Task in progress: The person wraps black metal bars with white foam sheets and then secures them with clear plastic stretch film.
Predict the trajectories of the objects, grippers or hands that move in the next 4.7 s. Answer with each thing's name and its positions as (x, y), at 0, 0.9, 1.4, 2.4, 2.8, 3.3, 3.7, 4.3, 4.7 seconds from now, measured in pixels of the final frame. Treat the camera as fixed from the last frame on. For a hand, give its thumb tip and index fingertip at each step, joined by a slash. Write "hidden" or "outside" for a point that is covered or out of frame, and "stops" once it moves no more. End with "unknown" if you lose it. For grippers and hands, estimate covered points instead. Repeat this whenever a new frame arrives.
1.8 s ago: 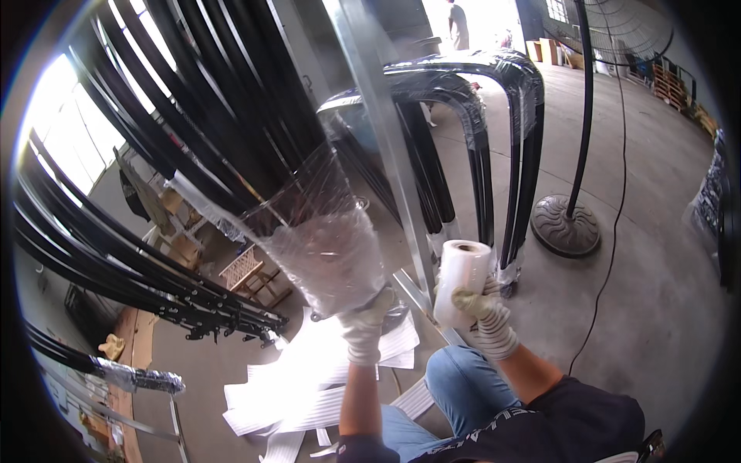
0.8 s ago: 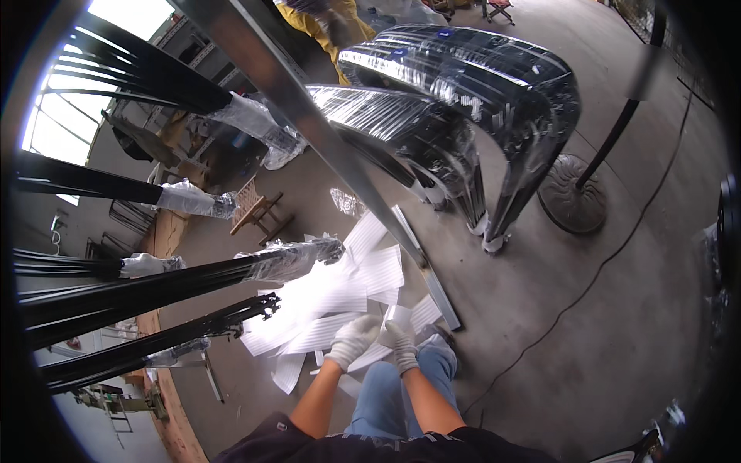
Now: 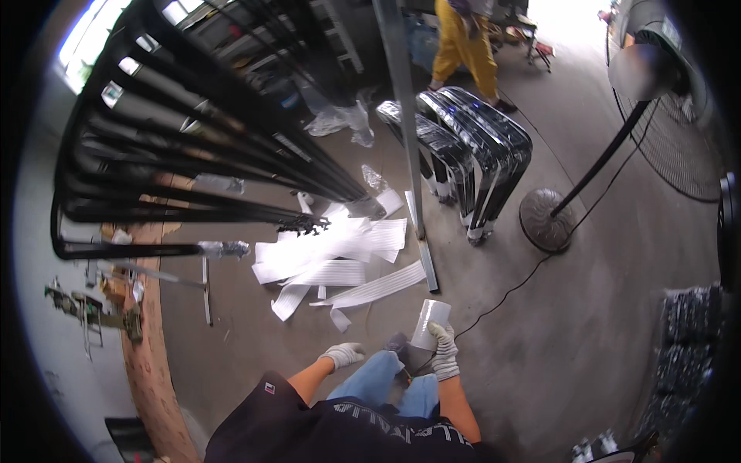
roll of clear stretch film: (431, 324) (470, 269) (475, 129) (473, 118) (473, 118) hidden hidden hidden hidden
left hand: (363, 358)/(363, 352) (440, 331)/(439, 303) (474, 157)/(460, 123) (392, 353)/(396, 345) (358, 375)/(361, 365) (315, 336)/(316, 331) (325, 324)/(326, 319) (321, 293)/(318, 290) (336, 299)/(338, 300)
right hand: (431, 324)/(429, 315) (457, 278)/(474, 248) (458, 137)/(482, 117) (434, 333)/(435, 329) (385, 334)/(388, 329) (326, 310)/(335, 303) (339, 263)/(344, 255) (330, 258)/(328, 257) (356, 243)/(353, 235)

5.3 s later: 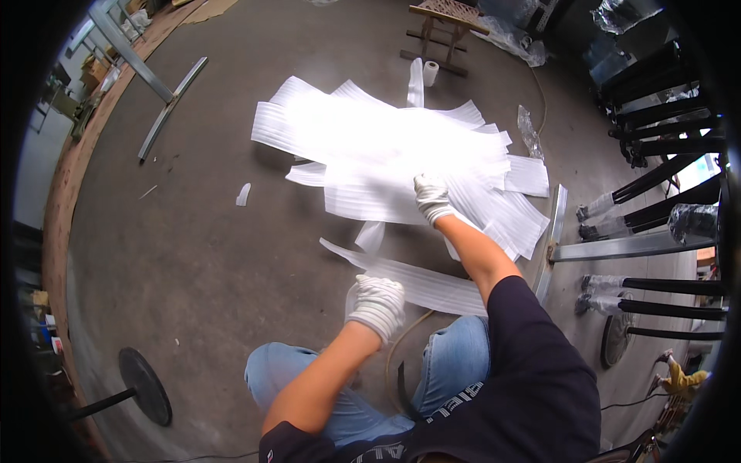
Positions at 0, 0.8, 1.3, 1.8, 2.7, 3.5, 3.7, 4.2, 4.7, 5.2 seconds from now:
roll of clear stretch film: hidden hidden hidden hidden hidden (460, 242) (444, 247) (455, 250) (476, 256) (476, 256)
long white foam sheet: (417, 183) (503, 175) (502, 203) (626, 220) (705, 338) (520, 318) (529, 292) (579, 283) (693, 174) (639, 154)
left hand: (397, 302)/(390, 295) (471, 148)/(479, 140) (479, 152)/(473, 150) (573, 156)/(576, 142) (685, 294)/(687, 282) (431, 340)/(434, 333) (463, 304)/(458, 295) (539, 269)/(539, 256) (637, 78)/(633, 61) (605, 40)/(611, 37)
right hand: (419, 184)/(417, 177) (510, 164)/(505, 161) (502, 189)/(504, 144) (600, 214)/(590, 199) unknown

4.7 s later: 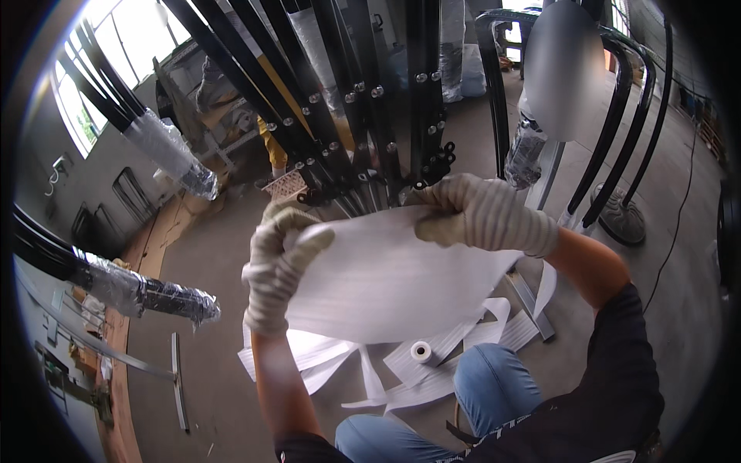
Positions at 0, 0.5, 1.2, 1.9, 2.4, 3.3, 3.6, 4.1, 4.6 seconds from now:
long white foam sheet: (388, 272) (392, 255) (358, 266) (344, 260) (345, 275) (362, 238) (389, 244) (411, 276) (404, 281)
bundle of black metal bars with hinged brackets: (318, 81) (318, 81) (300, 110) (310, 99) (292, 105) (265, 84) (264, 78) (342, 52) (310, 65)
left hand: (335, 239)/(329, 224) (335, 180)/(338, 167) (325, 227)/(330, 194) (327, 198)/(335, 146) (330, 203)/(331, 154) (263, 150)/(275, 137) (246, 139)/(243, 96) (357, 144)/(341, 63) (382, 155)/(354, 131)
right hand: (414, 238)/(409, 230) (387, 197)/(404, 203) (370, 203)/(382, 196) (387, 198)/(386, 193) (359, 205)/(353, 195) (352, 126)/(331, 127) (348, 154)/(345, 148) (392, 217)/(392, 219) (388, 191)/(386, 195)

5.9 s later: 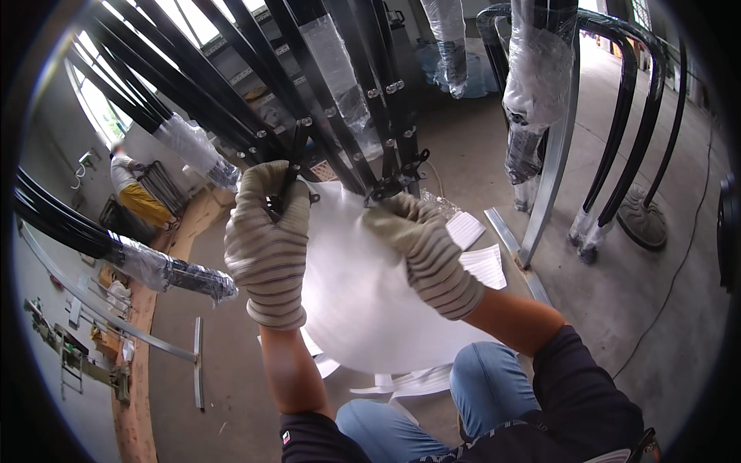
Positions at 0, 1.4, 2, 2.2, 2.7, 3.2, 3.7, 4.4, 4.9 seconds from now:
long white foam sheet: (365, 289) (396, 226) (381, 178) (401, 188) (375, 243) (386, 295) (421, 250) (437, 175) (410, 198)
bundle of black metal bars with hinged brackets: (289, 93) (262, 78) (287, 46) (288, 49) (310, 60) (320, 19) (305, 34) (324, 11) (324, 11)
left hand: (298, 184)/(287, 170) (282, 169)/(283, 154) (267, 100)/(267, 95) (265, 106)/(265, 98) (274, 152)/(241, 112) (432, 38)/(430, 13) (418, 88)/(425, 54) (351, 126)/(373, 62) (272, 179)/(262, 157)
right hand: (369, 209)/(369, 208) (347, 111)/(358, 102) (375, 91)/(385, 79) (412, 144)/(414, 116) (399, 230)/(399, 207) (389, 233)/(384, 218) (402, 192)/(399, 185) (433, 110)/(420, 100) (423, 146)/(412, 132)

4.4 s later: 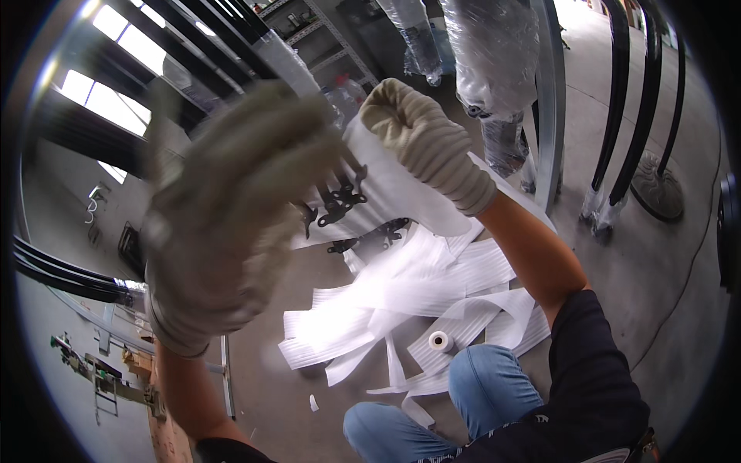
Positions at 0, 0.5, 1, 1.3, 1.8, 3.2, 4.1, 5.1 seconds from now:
long white foam sheet: (394, 191) (367, 221) (338, 230) (316, 199) (300, 194) (337, 288) (381, 301) (298, 319)
bundle of black metal bars with hinged brackets: (185, 81) (185, 81) (170, 128) (175, 107) (179, 108) (120, 176) (108, 159) (175, 95)
left hand: (256, 181)/(248, 115) (232, 221)/(221, 201) (189, 206)/(197, 207) (195, 211)/(204, 207) (178, 189)/(187, 181) (206, 244)/(204, 208) (249, 223)/(240, 225) (277, 221)/(279, 197)
right hand: (380, 118)/(362, 111) (372, 163)/(359, 148) (339, 124)/(339, 125) (334, 59)/(338, 57) (332, 57)/(336, 68) (250, 165)/(245, 152) (254, 152)/(280, 147) (193, 218)/(198, 189)

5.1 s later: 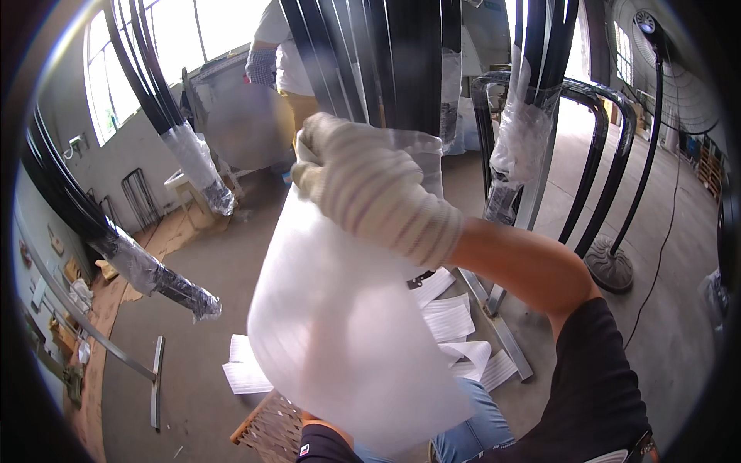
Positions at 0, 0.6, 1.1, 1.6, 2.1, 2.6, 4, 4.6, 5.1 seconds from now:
long white foam sheet: (347, 301) (351, 255) (364, 227) (383, 202) (407, 206) (430, 192) (359, 195) (379, 194) (378, 204)
bundle of black metal bars with hinged brackets: (376, 75) (381, 81) (365, 90) (363, 81) (380, 80) (404, 68) (329, 92) (363, 90) (345, 81)
left hand: (342, 214)/(344, 197) (325, 247)/(322, 230) (330, 206)/(342, 195) (359, 147)/(375, 153) (381, 143)/(394, 148) (411, 189)/(386, 156) (357, 277)/(321, 257) (386, 210)/(371, 172) (407, 211)/(398, 175)
right hand: (303, 174)/(313, 154) (270, 168)/(277, 148) (249, 149)/(256, 135) (391, 146)/(389, 144) (440, 157)/(431, 150) (512, 215)/(504, 204) (318, 303)/(312, 287) (446, 140)/(437, 135) (407, 177)/(402, 178)

